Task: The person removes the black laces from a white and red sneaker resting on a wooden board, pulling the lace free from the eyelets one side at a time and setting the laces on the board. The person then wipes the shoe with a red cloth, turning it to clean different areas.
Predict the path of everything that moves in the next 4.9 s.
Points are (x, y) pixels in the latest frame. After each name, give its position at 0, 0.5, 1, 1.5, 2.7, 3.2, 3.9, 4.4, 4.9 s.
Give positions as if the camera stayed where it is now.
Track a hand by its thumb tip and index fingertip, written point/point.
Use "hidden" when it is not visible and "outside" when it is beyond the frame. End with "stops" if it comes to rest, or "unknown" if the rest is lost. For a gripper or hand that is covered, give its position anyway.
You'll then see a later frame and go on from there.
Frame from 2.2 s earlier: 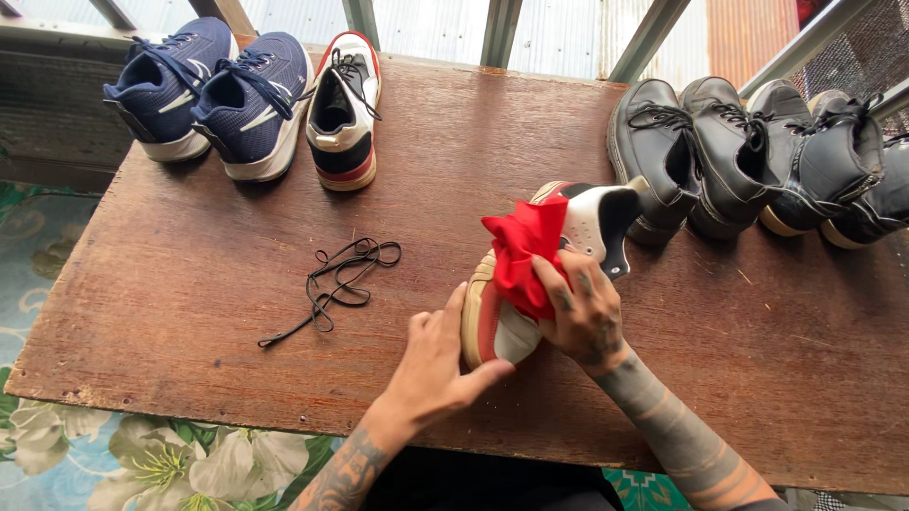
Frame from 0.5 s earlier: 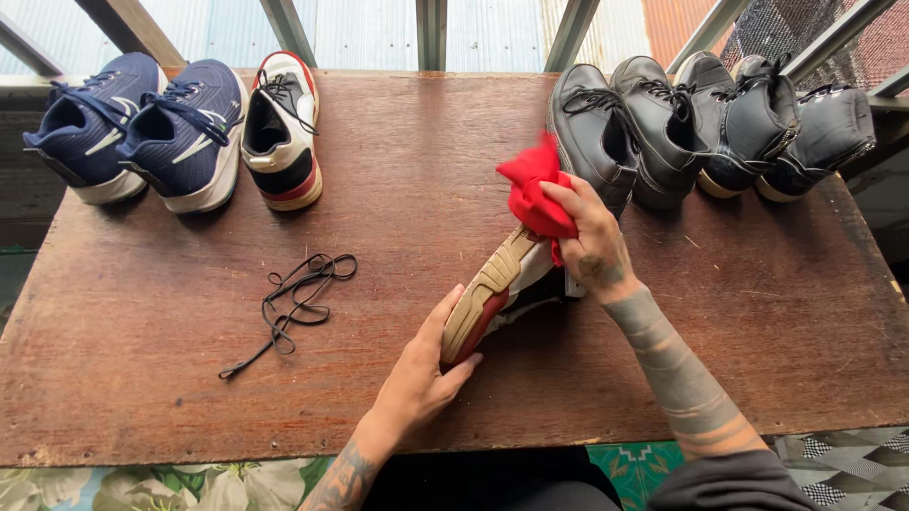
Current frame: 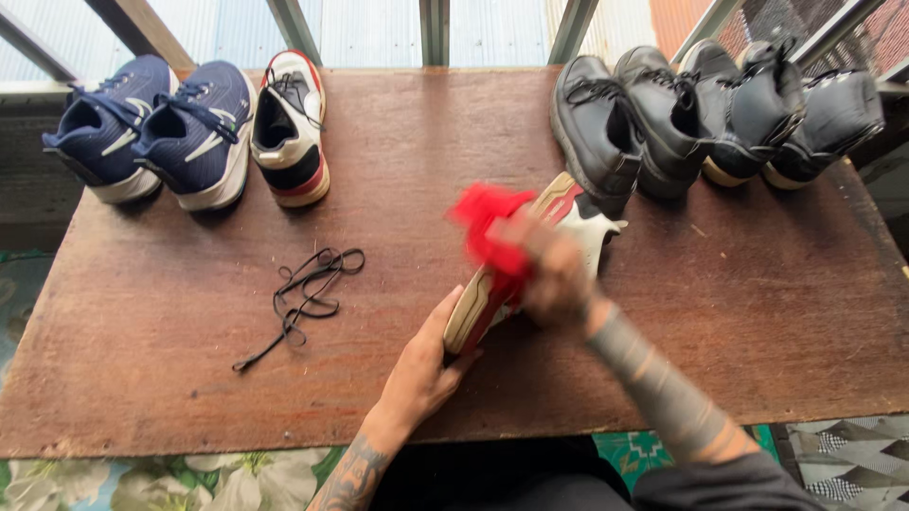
white, red and black sneaker: (523, 270) (493, 272) (527, 288) (529, 283) (455, 285) (462, 277) (476, 267) (468, 250) (457, 255)
red cloth: (493, 230) (390, 327) (597, 245) (578, 214) (476, 216) (502, 184) (553, 198) (395, 305) (420, 268)
left hand: (474, 357)/(454, 295) (455, 329)/(426, 284) (509, 373)/(505, 340) (509, 369)/(518, 346) (404, 352)/(376, 306) (405, 358)/(384, 311) (396, 350)/(377, 294) (398, 350)/(384, 299) (403, 347)/(377, 295)
right hand: (519, 264)/(494, 234) (468, 328)/(437, 316) (565, 317)/(569, 281) (587, 251)/(581, 235) (485, 261)/(485, 249) (490, 230)/(498, 213) (553, 243)/(539, 226) (448, 305)/(439, 293) (443, 288)/(429, 262)

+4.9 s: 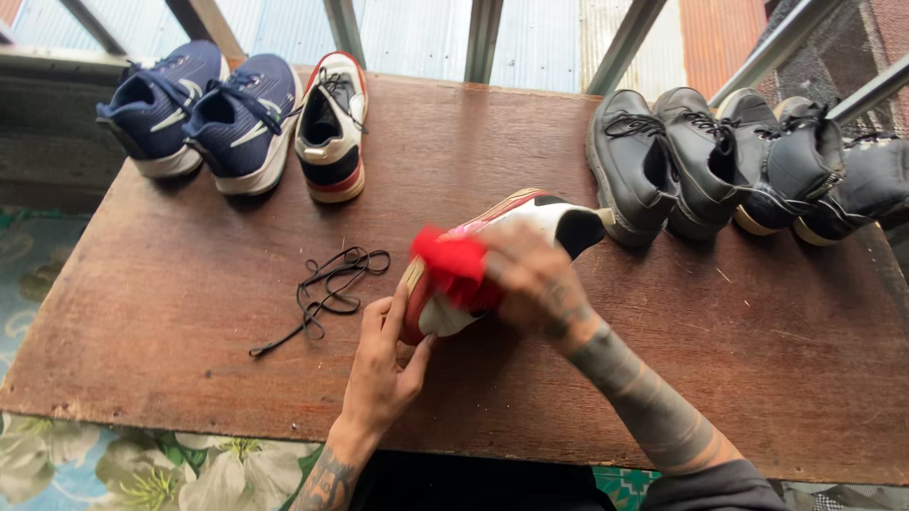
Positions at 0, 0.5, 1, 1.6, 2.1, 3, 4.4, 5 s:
white, red and black sneaker: (490, 255) (485, 241) (489, 246) (503, 255) (518, 257) (496, 272) (499, 290) (482, 280)
red cloth: (454, 265) (431, 302) (447, 258) (499, 255) (484, 298) (567, 175) (487, 279) (539, 215)
left hand: (426, 341)/(407, 287) (440, 345)/(417, 295) (459, 348)/(426, 299) (476, 358)/(458, 287) (466, 371)/(460, 292) (436, 364)/(440, 299) (445, 373)/(445, 307) (443, 361)/(442, 300)
right hand: (475, 287)/(465, 260) (476, 323)/(468, 305) (482, 275)/(475, 266) (508, 305)/(505, 276) (509, 327)/(505, 294) (574, 206)/(569, 190) (511, 302)/(513, 297) (553, 261)/(547, 240)

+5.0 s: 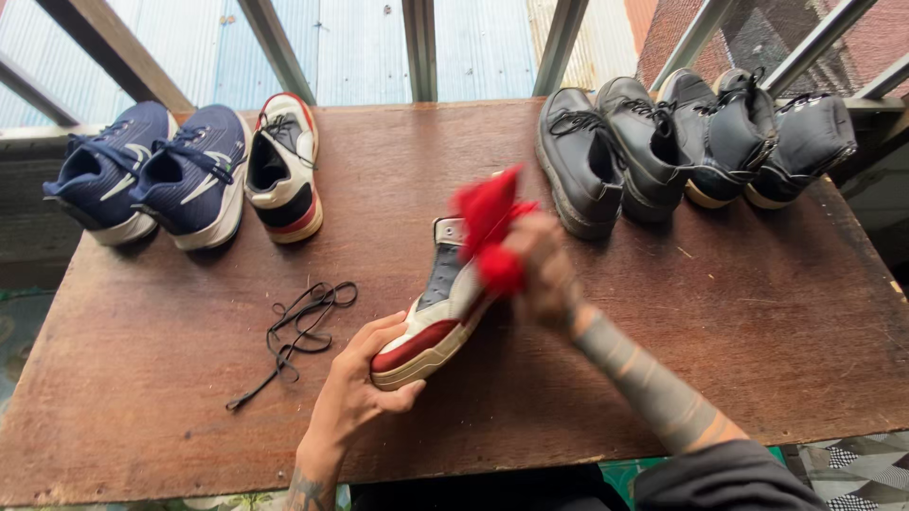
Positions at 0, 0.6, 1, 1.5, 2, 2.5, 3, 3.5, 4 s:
white, red and black sneaker: (447, 298) (441, 288) (450, 259) (454, 256) (458, 275) (468, 284) (469, 294) (495, 282) (499, 280)
red cloth: (491, 227) (458, 253) (403, 319) (404, 284) (458, 229) (418, 229) (431, 258) (394, 324) (411, 288)
left hand: (419, 386)/(410, 325) (409, 373)/(402, 319) (413, 368)/(400, 319) (412, 363)/(401, 315) (418, 339)/(400, 293) (411, 342)/(412, 306) (422, 361)/(401, 302) (435, 357)/(423, 314) (408, 348)/(390, 299)
right hand: (513, 269)/(502, 251) (494, 275)/(492, 261) (459, 325)/(444, 304) (452, 307)/(425, 279) (463, 265)/(466, 237) (451, 242)/(428, 220) (460, 276)/(437, 241) (442, 342)/(412, 326) (467, 305)/(432, 288)

